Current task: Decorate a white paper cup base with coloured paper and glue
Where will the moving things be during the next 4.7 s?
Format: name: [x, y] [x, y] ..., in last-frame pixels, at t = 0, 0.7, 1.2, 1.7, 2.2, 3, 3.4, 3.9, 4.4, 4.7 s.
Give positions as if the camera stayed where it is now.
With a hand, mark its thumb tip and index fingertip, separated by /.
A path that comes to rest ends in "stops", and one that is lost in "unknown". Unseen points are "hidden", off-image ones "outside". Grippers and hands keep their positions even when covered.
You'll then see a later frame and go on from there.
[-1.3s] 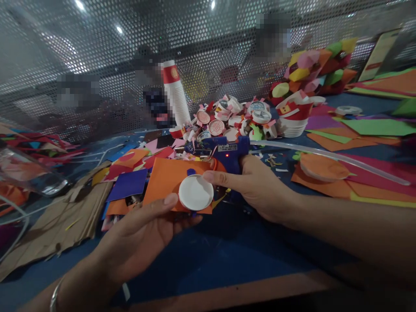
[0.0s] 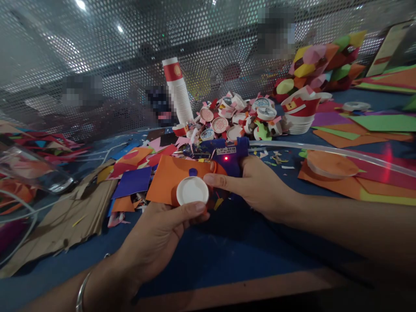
white paper cup base: [192, 192] [171, 181] [164, 176] [164, 177] [165, 178] [166, 178] [167, 179] [167, 179] [169, 181] [170, 182]
orange paper square: [172, 178] [154, 166] [149, 161] [148, 161] [149, 160] [149, 160] [151, 161] stops
blue hot glue gun: [224, 155] [232, 155] [233, 156] [231, 156] stops
left hand: [209, 200]/[204, 192] [185, 191]/[185, 188] [179, 186]/[177, 179] [179, 187]/[177, 184] [180, 186]/[179, 184] [180, 187]/[178, 185] [181, 188]/[180, 183] [182, 189]/[181, 190] [183, 191]/[182, 187] [184, 193]/[182, 191]
right hand: [203, 175]/[204, 168] [215, 175]/[229, 182] [217, 172]/[228, 184] [217, 173]/[228, 187] [217, 173]/[230, 189] [220, 172]/[227, 184] [220, 172]/[229, 185] [220, 172]/[232, 186] [220, 172]/[231, 187] [221, 173]/[238, 190]

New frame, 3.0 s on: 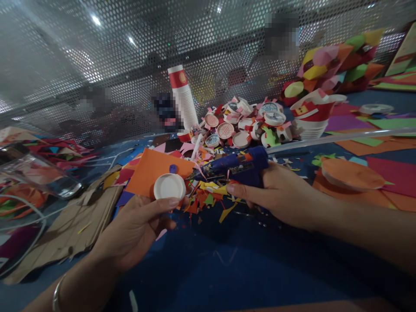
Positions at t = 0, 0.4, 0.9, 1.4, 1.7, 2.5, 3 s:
left hand: [184, 198]/[183, 195] [186, 199]/[184, 193] [186, 201]/[185, 200] [187, 203]/[186, 198] [188, 205]/[187, 202] [187, 202]/[186, 202] [181, 198]/[185, 191]
right hand: [227, 182]/[234, 195] [226, 183]/[236, 196] [227, 183]/[239, 197] [227, 183]/[238, 198] [228, 183]/[246, 202] [226, 182]/[238, 197] [221, 184]/[238, 194]

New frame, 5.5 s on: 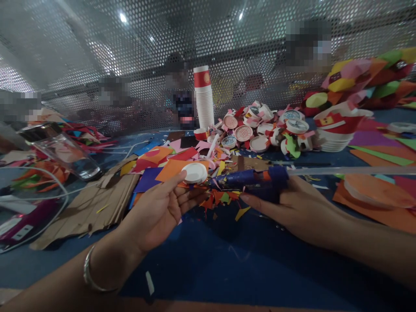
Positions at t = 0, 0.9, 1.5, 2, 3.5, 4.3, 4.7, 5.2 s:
white paper cup base: [194, 173] [195, 172] [194, 172] [193, 172] [197, 182] [206, 193] [208, 197] [220, 205]
orange paper square: [177, 170] [176, 169] [175, 169] [174, 169] [188, 163] [205, 168] [210, 171] [226, 180]
blue hot glue gun: hidden [257, 180] [258, 179] [259, 178] [269, 155] [268, 155] [264, 160] [271, 162]
left hand: [186, 174]/[199, 175] [184, 175]/[199, 174] [186, 175]/[195, 176] [184, 175]/[199, 173] [192, 176]/[204, 176] [217, 198]/[213, 191] [226, 213]/[217, 193] [234, 222]/[229, 197]

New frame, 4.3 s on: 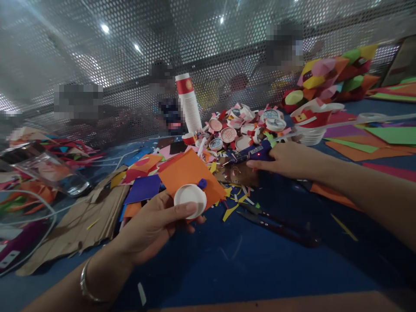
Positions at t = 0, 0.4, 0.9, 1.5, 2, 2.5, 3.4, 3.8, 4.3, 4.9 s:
white paper cup base: [190, 200] [193, 203] [206, 210] [185, 197] [188, 198] [185, 197] [184, 198] [184, 196] [181, 201] [201, 226]
orange paper square: [188, 176] [194, 178] [210, 185] [191, 174] [195, 176] [195, 175] [196, 178] [197, 176] [204, 194] [227, 240]
dark scissors: [280, 227] [280, 227] hidden hidden [268, 200] [250, 197] [217, 193] [219, 193] [226, 183] [222, 195]
left hand: [200, 204]/[198, 197] [210, 218]/[203, 198] [218, 225]/[214, 201] [193, 190]/[192, 183] [192, 192]/[192, 183] [188, 185]/[190, 189] [188, 186]/[191, 186] [190, 190]/[186, 183] [189, 194]/[188, 197] [213, 223]/[205, 231]
right hand: [246, 162]/[276, 169] [247, 157]/[270, 166] [226, 197]/[241, 206] [264, 223]/[270, 220] [264, 207]/[272, 210] unknown

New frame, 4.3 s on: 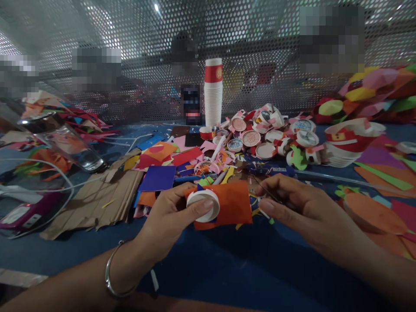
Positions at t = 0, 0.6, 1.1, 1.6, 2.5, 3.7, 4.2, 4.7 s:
white paper cup base: [203, 205] [222, 234] [218, 226] [217, 227] [218, 225] [222, 228] stops
orange paper square: [229, 204] [248, 255] [246, 244] [246, 250] [244, 247] [253, 249] [254, 248] [252, 245]
dark scissors: [255, 198] [250, 211] [246, 211] [245, 221] [245, 218] stops
left hand: [214, 201]/[210, 202] [236, 235]/[225, 239] [232, 230]/[224, 229] [232, 231]/[224, 230] [233, 229]/[223, 228] [235, 234]/[231, 235] [235, 236]/[229, 236] [235, 235]/[230, 232]
right hand: [255, 200]/[256, 198] [243, 220]/[244, 214] [246, 220]/[246, 226] [246, 229]/[246, 236] [246, 228]/[253, 239] [247, 225]/[255, 239] [248, 227]/[256, 242] [248, 224]/[249, 232]

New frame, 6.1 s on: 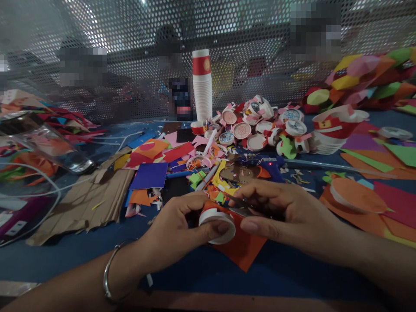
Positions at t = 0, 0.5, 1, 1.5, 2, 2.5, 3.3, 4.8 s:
white paper cup base: [217, 224] [212, 219] [215, 222] [217, 222] [219, 222] [218, 223] [222, 223] [223, 207]
orange paper square: [244, 247] [241, 237] [245, 241] [245, 242] [246, 241] [246, 242] [246, 243] [228, 232]
dark scissors: [239, 209] [236, 208] [234, 212] [233, 211] [231, 210] [231, 209] [231, 209] [239, 193]
left hand: [229, 226]/[228, 219] [225, 220]/[222, 217] [228, 225]/[228, 217] [229, 225]/[231, 218] [229, 226]/[230, 219] [229, 226]/[225, 227] [237, 227]/[221, 232] [226, 199]/[230, 197]
right hand: [235, 224]/[233, 216] [235, 216]/[234, 223] [234, 219]/[232, 227] [232, 219]/[227, 226] [232, 216]/[229, 225] [233, 216]/[233, 228] [232, 214]/[234, 225] [239, 197]/[238, 205]

